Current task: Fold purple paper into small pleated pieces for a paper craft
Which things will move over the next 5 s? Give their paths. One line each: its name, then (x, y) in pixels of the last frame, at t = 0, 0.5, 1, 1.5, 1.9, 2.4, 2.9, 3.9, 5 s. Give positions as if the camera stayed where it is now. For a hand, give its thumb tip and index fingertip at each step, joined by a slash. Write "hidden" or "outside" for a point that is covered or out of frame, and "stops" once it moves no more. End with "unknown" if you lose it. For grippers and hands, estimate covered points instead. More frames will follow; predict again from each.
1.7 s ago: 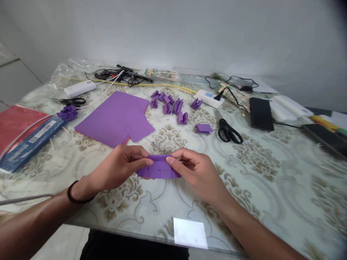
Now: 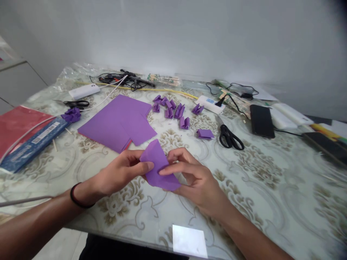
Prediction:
small purple paper piece: (158, 168) (161, 166) (165, 159) (163, 152) (161, 154) (156, 161) (161, 175) (160, 177) (158, 178)
left hand: (157, 165)/(155, 173) (159, 167)/(152, 162) (164, 177)/(162, 177) (162, 168)/(157, 169) (161, 169)/(148, 168) (161, 172)/(156, 149) (161, 172)/(160, 158) (159, 173)/(149, 182) (157, 171)/(146, 182)
right hand: (160, 186)/(159, 176) (159, 191)/(157, 179) (162, 171)/(166, 178) (163, 167)/(168, 152) (158, 168)/(160, 173) (159, 165)/(165, 177) (165, 166)/(164, 174) (164, 168)/(164, 168) (164, 170)/(163, 178)

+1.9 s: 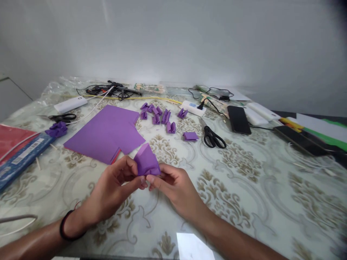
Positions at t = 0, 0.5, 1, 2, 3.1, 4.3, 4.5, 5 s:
small purple paper piece: (147, 162) (143, 169) (149, 183) (148, 185) (146, 187) (147, 188) (147, 190) (147, 194)
left hand: (148, 177)/(136, 177) (148, 180)/(142, 157) (148, 180)/(147, 166) (147, 181)/(138, 191) (144, 179)/(135, 192) (149, 182)/(142, 195) (148, 182)/(133, 198) (148, 184)/(138, 200)
right hand: (144, 176)/(147, 181) (146, 173)/(153, 185) (151, 173)/(152, 181) (151, 176)/(152, 175) (151, 177)/(151, 186) (150, 175)/(151, 187) (149, 176)/(151, 189) (149, 177)/(149, 187)

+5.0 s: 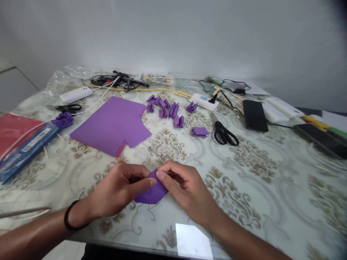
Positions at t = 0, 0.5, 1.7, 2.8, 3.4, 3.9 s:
small purple paper piece: (154, 188) (142, 170) (154, 162) (152, 162) (149, 165) (148, 176)
left hand: (154, 178)/(143, 194) (145, 160)/(141, 150) (153, 173)/(150, 179) (153, 165)/(144, 173) (156, 178)/(152, 147) (154, 173)/(153, 169)
right hand: (156, 172)/(156, 182) (160, 174)/(152, 165) (157, 172)/(161, 176) (156, 167)/(161, 178) (155, 172)/(163, 183) (156, 178)/(163, 187)

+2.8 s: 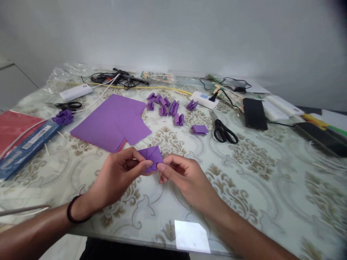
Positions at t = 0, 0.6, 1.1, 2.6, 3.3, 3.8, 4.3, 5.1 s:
small purple paper piece: (152, 159) (149, 162) (148, 173) (149, 172) (154, 162) (157, 166) (159, 178) (158, 168)
left hand: (153, 162)/(144, 170) (156, 174)/(152, 145) (154, 170)/(153, 166) (149, 158)/(143, 175) (149, 164)/(152, 156) (147, 155)/(149, 157) (151, 175)/(152, 162) (151, 168)/(152, 163)
right hand: (156, 164)/(161, 174) (155, 169)/(163, 179) (156, 175)/(163, 184) (160, 176)/(153, 169) (162, 161)/(158, 161) (168, 162)/(168, 169) (172, 168)/(175, 175) (162, 167)/(164, 164)

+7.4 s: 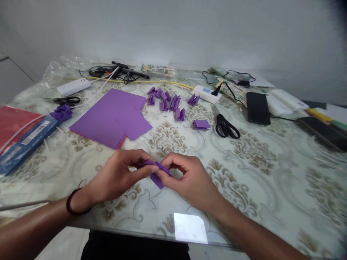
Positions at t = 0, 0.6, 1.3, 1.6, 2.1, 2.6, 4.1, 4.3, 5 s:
small purple paper piece: (157, 173) (156, 176) (152, 167) (154, 165) (155, 167) (154, 169) (154, 163) (154, 162) (154, 165)
left hand: (158, 167)/(158, 170) (155, 166)/(151, 177) (152, 159)/(147, 163) (157, 162)/(152, 172) (151, 161)/(132, 175) (151, 164)/(143, 177) (150, 158)/(137, 175) (148, 155)/(135, 172) (151, 158)/(150, 152)
right hand: (157, 171)/(163, 178) (154, 170)/(164, 180) (157, 162)/(166, 173) (157, 163)/(165, 173) (157, 165)/(164, 175) (154, 167)/(165, 178) (157, 162)/(164, 176) (157, 160)/(164, 176) (160, 160)/(164, 159)

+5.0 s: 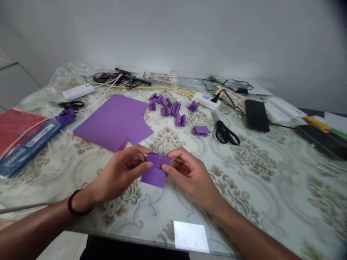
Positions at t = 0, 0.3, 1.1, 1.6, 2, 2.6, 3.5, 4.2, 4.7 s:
small purple paper piece: (156, 170) (156, 175) (156, 184) (155, 187) (159, 175) (159, 167) stops
left hand: (152, 162)/(151, 156) (149, 163)/(156, 162) (150, 167)/(153, 167) (150, 165)/(152, 175) (151, 166)/(155, 160) (151, 168)/(155, 162) (147, 166)/(156, 172) (154, 167)/(149, 173) (154, 167)/(144, 172)
right hand: (162, 165)/(165, 164) (165, 168)/(167, 169) (162, 171)/(163, 171) (168, 175)/(164, 183) (163, 166)/(165, 165) (164, 169)/(163, 163) (172, 168)/(166, 172) (163, 168)/(169, 177) (162, 169)/(175, 175)

